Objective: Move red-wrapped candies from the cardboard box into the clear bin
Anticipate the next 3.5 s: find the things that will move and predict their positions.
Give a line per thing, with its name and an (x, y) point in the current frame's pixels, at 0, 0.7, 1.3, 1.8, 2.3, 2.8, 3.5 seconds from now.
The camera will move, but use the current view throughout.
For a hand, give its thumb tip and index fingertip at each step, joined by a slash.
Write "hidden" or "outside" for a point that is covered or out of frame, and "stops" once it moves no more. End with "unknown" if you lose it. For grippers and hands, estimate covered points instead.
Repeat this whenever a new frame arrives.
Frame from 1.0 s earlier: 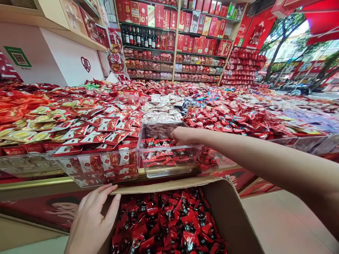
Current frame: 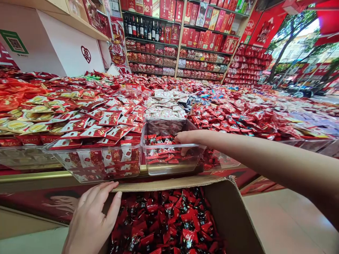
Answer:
red and black wrapped candy: hidden hidden hidden hidden hidden (174, 223) (175, 215)
right hand: (181, 159)/(180, 151) (179, 157)/(172, 151) (172, 148)/(161, 150) (167, 142)/(161, 142) unknown

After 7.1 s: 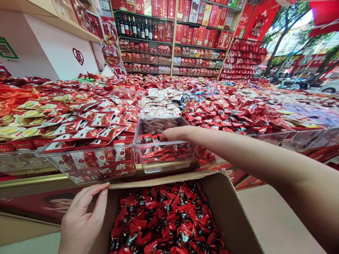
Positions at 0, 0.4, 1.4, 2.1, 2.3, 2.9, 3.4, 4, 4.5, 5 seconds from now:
red and black wrapped candy: hidden hidden hidden hidden hidden (170, 240) (163, 201) (159, 198) (171, 143) hidden
left hand: (106, 193)/(108, 186) (108, 193)/(109, 185) (108, 195)/(111, 187) (106, 197)/(110, 189) (108, 195)/(111, 188) (146, 224)/(145, 200) (158, 206)/(154, 196) (158, 199)/(154, 194) (117, 190)/(114, 182) (101, 191)/(102, 184)
right hand: (167, 146)/(164, 149) (165, 151)/(161, 149) (158, 157)/(152, 152) (148, 133)/(150, 134) (163, 240)/(155, 240) (163, 229)/(164, 232) (173, 195)/(173, 203) (168, 198)/(169, 201) (173, 150)/(175, 147) (149, 152)/(153, 147)

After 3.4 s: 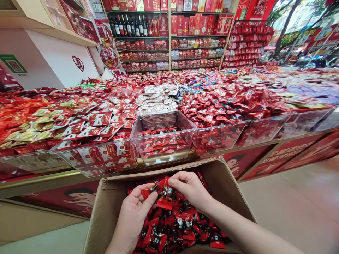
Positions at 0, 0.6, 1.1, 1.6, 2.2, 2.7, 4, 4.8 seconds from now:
red and black wrapped candy: (160, 188) (155, 184) (159, 134) hidden hidden hidden hidden hidden
red and black wrapped candy: hidden hidden hidden hidden hidden hidden (147, 171) (144, 132)
left hand: (156, 192)/(154, 184) (155, 185)/(151, 181) (119, 179)/(117, 173) (107, 181)/(107, 176) (107, 181)/(109, 176) (143, 215)/(153, 201) (145, 176)/(141, 168) (145, 130)/(145, 130)
right hand: (169, 181)/(170, 189) (163, 184)/(165, 186) (160, 140)/(164, 138) (146, 146)/(150, 141) (145, 153)/(149, 152) (148, 155)/(148, 153) (145, 152)/(146, 152) (147, 151)/(148, 154)

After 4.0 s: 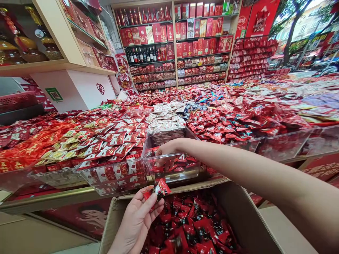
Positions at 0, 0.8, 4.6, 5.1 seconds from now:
red and black wrapped candy: (158, 190) (155, 150) hidden hidden
left hand: (156, 196)/(153, 187) (156, 148)/(156, 147) unknown
right hand: (156, 170)/(156, 170) (158, 170)/(159, 172) outside outside

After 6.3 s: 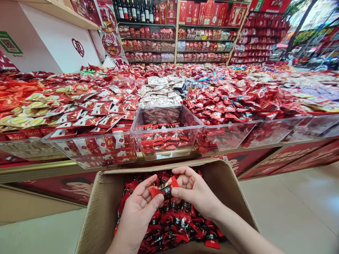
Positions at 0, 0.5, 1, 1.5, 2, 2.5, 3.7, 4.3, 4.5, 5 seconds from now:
red and black wrapped candy: (165, 189) (164, 199) (162, 121) (159, 147) hidden hidden hidden hidden hidden hidden
red and black wrapped candy: hidden hidden hidden hidden (152, 227) (137, 170) (170, 108) (168, 117) (167, 115) (164, 123)
left hand: (164, 193)/(157, 176) (161, 193)/(160, 183) (155, 203)/(158, 201) unknown
right hand: (173, 191)/(173, 175) (177, 222)/(166, 187) (167, 123)/(167, 122) (161, 147)/(163, 145) (160, 149)/(161, 147) (141, 126)/(140, 128) (175, 111)/(171, 101) (174, 116)/(168, 109) (173, 114)/(169, 106) (168, 132)/(167, 129)

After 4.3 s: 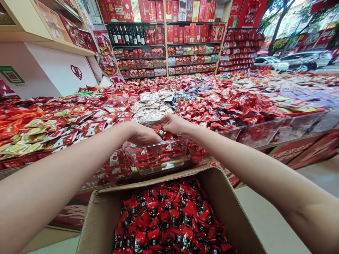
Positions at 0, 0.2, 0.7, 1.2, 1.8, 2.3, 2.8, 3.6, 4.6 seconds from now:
red and black wrapped candy: (160, 131) (159, 129) (155, 138) hidden hidden hidden hidden hidden hidden
red and black wrapped candy: hidden hidden (149, 134) (148, 137) (150, 141) (153, 140) (154, 139) hidden hidden
left hand: (166, 148)/(163, 156) (164, 138)/(156, 145) (152, 136)/(149, 135) (150, 137)/(148, 136) (148, 146)/(150, 146) (157, 156)/(153, 156) (154, 157)/(150, 155) (159, 152)/(153, 154) (156, 227)/(170, 223)
right hand: (165, 130)/(160, 123) (164, 128)/(160, 121) (160, 146)/(159, 143) (156, 162)/(156, 163) (154, 158)/(154, 161) (152, 155)/(155, 160) (155, 157)/(157, 160) (158, 156)/(158, 155) (180, 217)/(173, 212)

